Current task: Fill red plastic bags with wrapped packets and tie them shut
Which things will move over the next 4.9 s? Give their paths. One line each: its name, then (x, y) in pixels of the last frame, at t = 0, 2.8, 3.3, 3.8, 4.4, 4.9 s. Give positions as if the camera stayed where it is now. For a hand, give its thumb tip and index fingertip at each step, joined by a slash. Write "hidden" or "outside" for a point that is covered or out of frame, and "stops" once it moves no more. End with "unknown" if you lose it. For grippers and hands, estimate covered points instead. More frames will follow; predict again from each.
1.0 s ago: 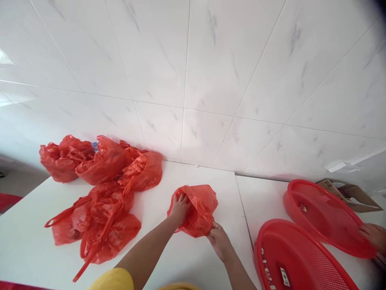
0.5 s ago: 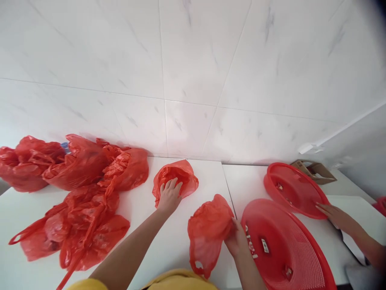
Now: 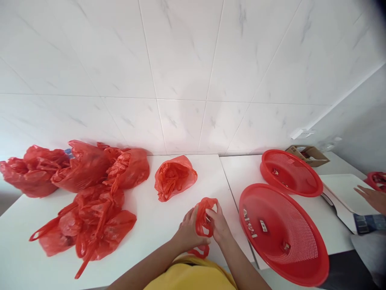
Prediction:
red plastic bag: (204, 226) (203, 219) (203, 220) (202, 221) (190, 214) (188, 212)
handful of red wrapped packets: (249, 223) hidden (248, 209) (224, 209) (187, 210) (187, 208)
left hand: (206, 246)/(199, 207) (186, 216)/(184, 213) (185, 217)/(183, 215) (184, 218)/(183, 214) (175, 218)/(172, 215) (166, 221)/(165, 207)

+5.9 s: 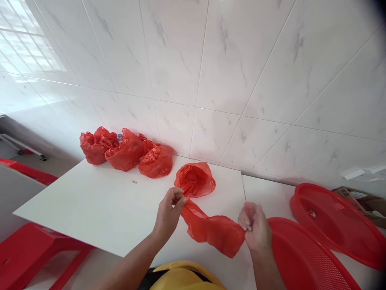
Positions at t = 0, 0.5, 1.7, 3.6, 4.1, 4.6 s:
red plastic bag: (214, 230) (201, 243) (205, 248) hidden (115, 184) (115, 184)
left hand: (186, 199)/(184, 196) (203, 212)/(202, 208) (198, 233)/(200, 235) unknown
right hand: (254, 204)/(246, 214) (203, 218)/(206, 230) (213, 229)/(209, 223) (210, 241)/(213, 247) (215, 237)/(216, 243) (209, 225)/(210, 232)

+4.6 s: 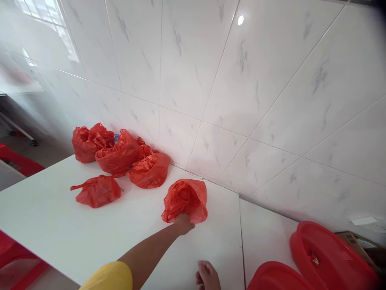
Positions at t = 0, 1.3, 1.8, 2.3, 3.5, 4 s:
red plastic bag: hidden hidden (207, 257) (185, 263) (210, 263) (202, 261)
left hand: (195, 226)/(191, 222) (191, 218)/(195, 206) (194, 258)/(195, 233) (182, 238)/(182, 238) (183, 252)/(176, 254) (172, 275)/(169, 264)

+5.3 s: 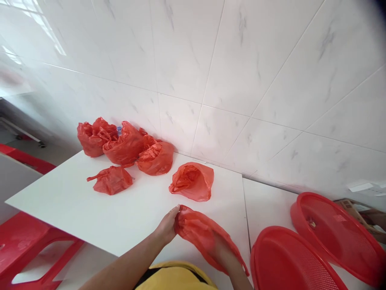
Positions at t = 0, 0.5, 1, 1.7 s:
red plastic bag: (206, 236) (207, 244) (197, 236) (196, 224)
left hand: (182, 205)/(184, 211) (204, 252)/(205, 254) unknown

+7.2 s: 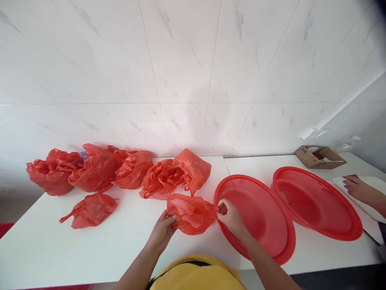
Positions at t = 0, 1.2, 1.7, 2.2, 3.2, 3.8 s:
red plastic bag: (191, 214) (188, 214) (186, 215) (180, 216) (187, 211) (191, 214)
handful of red wrapped packets: hidden (226, 203) (223, 202) (180, 216) (181, 212) (178, 218)
left hand: (178, 216)/(174, 210) (175, 216)/(171, 213) (172, 216)/(168, 212) (167, 218)/(164, 213) (165, 209)/(163, 198) (171, 210)/(172, 195)
right hand: (219, 213)/(218, 210) (229, 209)/(227, 207) (223, 205)/(224, 206) (201, 212)/(198, 199) (211, 202)/(211, 205) (219, 207)/(225, 213)

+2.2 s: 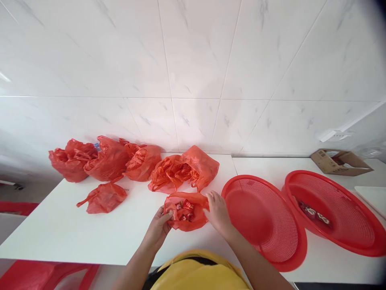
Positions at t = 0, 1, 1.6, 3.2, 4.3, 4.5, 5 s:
red plastic bag: (187, 211) (194, 207) (199, 211) (202, 232) (204, 232) (206, 232) (206, 234)
left hand: (175, 212)/(172, 207) (174, 203)/(172, 193) (180, 205)/(181, 191) (196, 219)/(199, 210) (194, 211)/(194, 213) (205, 222)/(201, 212) (203, 225)/(205, 217)
right hand: (207, 209)/(205, 196) (218, 200)/(218, 203) (228, 206)/(233, 212) (196, 219)/(199, 220) (209, 207)/(200, 210) (208, 205)/(202, 215) (205, 207)/(201, 218)

